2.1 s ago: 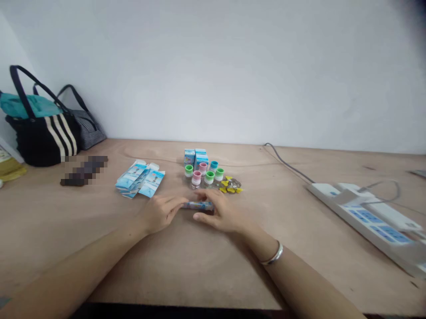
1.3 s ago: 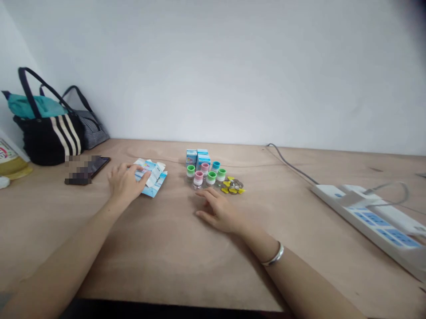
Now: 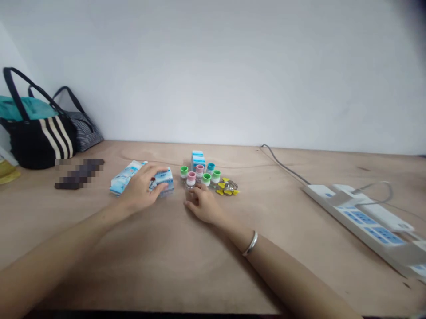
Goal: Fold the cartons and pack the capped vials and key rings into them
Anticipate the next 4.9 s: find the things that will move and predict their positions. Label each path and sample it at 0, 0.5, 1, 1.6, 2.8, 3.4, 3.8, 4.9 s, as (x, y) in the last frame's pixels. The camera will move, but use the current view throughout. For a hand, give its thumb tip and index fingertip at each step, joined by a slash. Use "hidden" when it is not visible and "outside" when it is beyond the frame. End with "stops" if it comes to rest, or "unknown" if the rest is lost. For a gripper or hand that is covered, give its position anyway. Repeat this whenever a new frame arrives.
blue and white carton: (163, 181) (180, 198) (183, 208) (182, 205) (176, 212) (174, 215) (174, 215) (175, 206)
green-capped vial: (206, 181) (206, 181) (206, 181) (206, 181) (206, 181) (206, 181) (201, 181) (186, 179)
pink-capped vial: hidden hidden hidden hidden hidden (215, 193) (214, 184) (197, 183)
key ring with yellow tag: hidden hidden hidden hidden hidden (205, 213) (205, 213) (222, 185)
left hand: (164, 182)/(168, 170) (182, 204)/(182, 190) (181, 214)/(173, 195) (185, 221)/(185, 190) (180, 216)/(188, 202) (178, 216)/(186, 203) (178, 215)/(187, 202) (171, 214)/(175, 192)
right hand: (187, 202)/(187, 193) (181, 200)/(178, 186) (184, 195)/(186, 198) (183, 208)/(183, 204) (187, 215)/(189, 219) (216, 188)/(220, 191) (213, 183)/(214, 185) (220, 190)/(223, 186)

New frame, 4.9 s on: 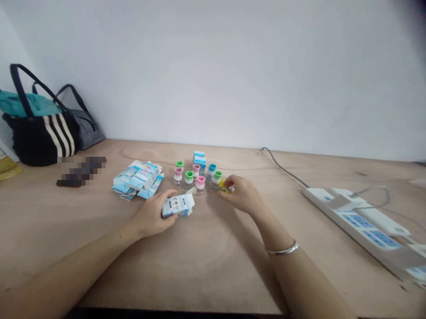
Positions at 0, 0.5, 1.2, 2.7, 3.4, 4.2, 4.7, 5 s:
blue and white carton: (178, 206) (183, 209) (188, 207) (184, 202) (127, 168) stops
blue and white carton: (200, 160) (200, 160) (200, 160) (200, 160) (200, 160) (195, 157) (194, 159) (186, 158)
left hand: (172, 213)/(177, 192) (179, 219)/(182, 197) (174, 202)/(179, 193) (167, 196)/(173, 192) (125, 173)/(126, 167) (178, 223)/(179, 220) (178, 224)/(179, 221) (172, 204)/(170, 196)
right hand: (221, 191)/(224, 187) (220, 177)/(225, 183) (190, 218)/(197, 209) (197, 208)/(197, 200) (192, 215)/(192, 208) (187, 159)/(188, 157) (194, 155)/(194, 154) (183, 152)/(182, 149)

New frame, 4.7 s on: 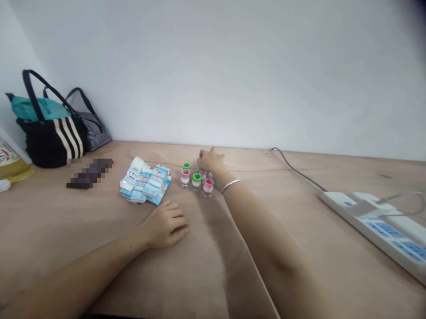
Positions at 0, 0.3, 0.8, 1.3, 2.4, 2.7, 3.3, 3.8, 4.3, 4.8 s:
blue and white carton: (202, 161) (195, 161) (186, 197) (187, 197) (188, 200) (193, 206) (195, 215) (192, 215) (195, 214) (195, 217)
blue and white carton: hidden hidden (204, 158) (211, 143) (210, 194) stops
left hand: (187, 229)/(188, 226) (181, 208)/(178, 200) (180, 209)/(177, 186) (181, 203)/(185, 188) (184, 208)/(189, 194) (186, 212)/(190, 194) (185, 218)/(195, 202) (187, 221)/(194, 201) (187, 219)/(193, 203) (189, 222)/(195, 208)
right hand: (202, 157)/(201, 155) (192, 155)/(189, 151) (205, 153)/(205, 154) (213, 143)/(219, 133) (197, 207)/(197, 196) (194, 215)/(192, 193) (209, 212)/(204, 203) (215, 213)/(208, 215) (208, 219)/(206, 214) (211, 218)/(213, 214)

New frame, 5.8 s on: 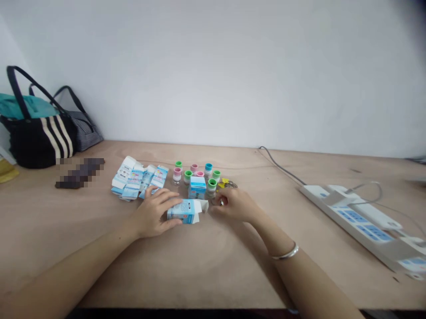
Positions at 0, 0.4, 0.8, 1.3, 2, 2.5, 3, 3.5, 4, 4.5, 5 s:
blue and white carton: (184, 211) (185, 207) (191, 205) (188, 208) (188, 208) (188, 216) (185, 217) (186, 205) (184, 215) (137, 171) (145, 179)
key ring with yellow tag: (218, 203) (225, 189) (227, 182) hidden hidden hidden hidden hidden hidden hidden hidden
left hand: (178, 218)/(183, 201) (176, 213)/(183, 201) (180, 214)/(186, 200) (181, 217)/(184, 197) (166, 201)/(177, 196) (177, 222)/(187, 213) (172, 223)/(180, 221) (175, 200)/(179, 195) (175, 206)/(176, 205) (131, 172)/(127, 166) (177, 213)/(179, 210)
right hand: (215, 203)/(218, 201) (226, 194)/(227, 197) (227, 179)/(226, 180) (192, 219)/(194, 211) (194, 218)/(196, 208) (196, 227)/(194, 221) (197, 235)/(187, 224) (200, 202)/(198, 195) (203, 211)/(199, 199) (203, 208)/(201, 201) (197, 194)/(196, 181)

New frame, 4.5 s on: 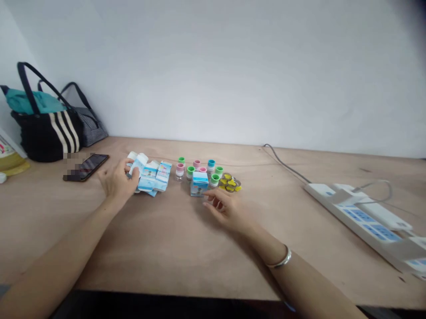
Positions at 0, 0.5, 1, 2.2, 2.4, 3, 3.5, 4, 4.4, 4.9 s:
blue and white carton: (141, 166) (150, 173) stops
blue and white carton: (199, 183) (198, 183) (191, 192) (191, 200) (192, 203) (190, 204) (185, 208) (187, 206) stops
blue-capped vial: hidden hidden hidden hidden (195, 197) (199, 202) (206, 198) (202, 181) stops
key ring with yellow tag: hidden hidden hidden hidden hidden hidden (207, 210) (207, 210) (209, 208) (227, 176)
left hand: (135, 167)/(132, 160) (180, 208)/(182, 205) (188, 204)/(187, 185) (189, 211)/(191, 188) (188, 210)/(194, 191) (188, 212)/(192, 199) (186, 210)/(198, 196) (186, 211)/(197, 201) (185, 213)/(195, 203) (186, 215)/(196, 205)
right hand: (206, 203)/(204, 196) (200, 189)/(199, 176) (191, 197)/(193, 183) (193, 202)/(193, 197) (198, 196)/(202, 198) (200, 207)/(198, 207) (210, 199)/(213, 202) (205, 183)/(204, 180) (212, 217)/(213, 219) (227, 179)/(229, 182)

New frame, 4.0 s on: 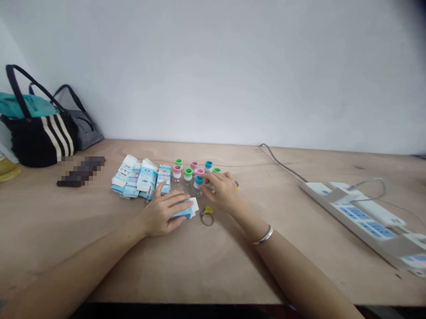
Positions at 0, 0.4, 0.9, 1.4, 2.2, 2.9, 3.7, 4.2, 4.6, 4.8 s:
blue and white carton: (184, 209) (185, 210) (187, 211) (185, 209) (188, 206) (188, 210) (179, 194) (143, 171) stops
key ring with yellow tag: (207, 215) (206, 212) (224, 178) hidden hidden hidden hidden hidden hidden hidden
left hand: (184, 215)/(194, 204) (183, 217)/(193, 206) (184, 218)/(194, 208) (186, 221)/(191, 208) (176, 199)/(181, 191) (182, 219)/(187, 215) (168, 189)/(172, 185) (138, 171)/(136, 167) (181, 216)/(186, 211) (186, 229)/(192, 204)
right hand: (202, 185)/(201, 182) (210, 220)/(212, 222) (224, 180)/(227, 183) (192, 211)/(191, 196) (195, 215)/(197, 207) (198, 218)/(195, 218) (202, 199)/(201, 191) (197, 206)/(198, 202) (193, 201)/(192, 193) (192, 199)/(190, 188)

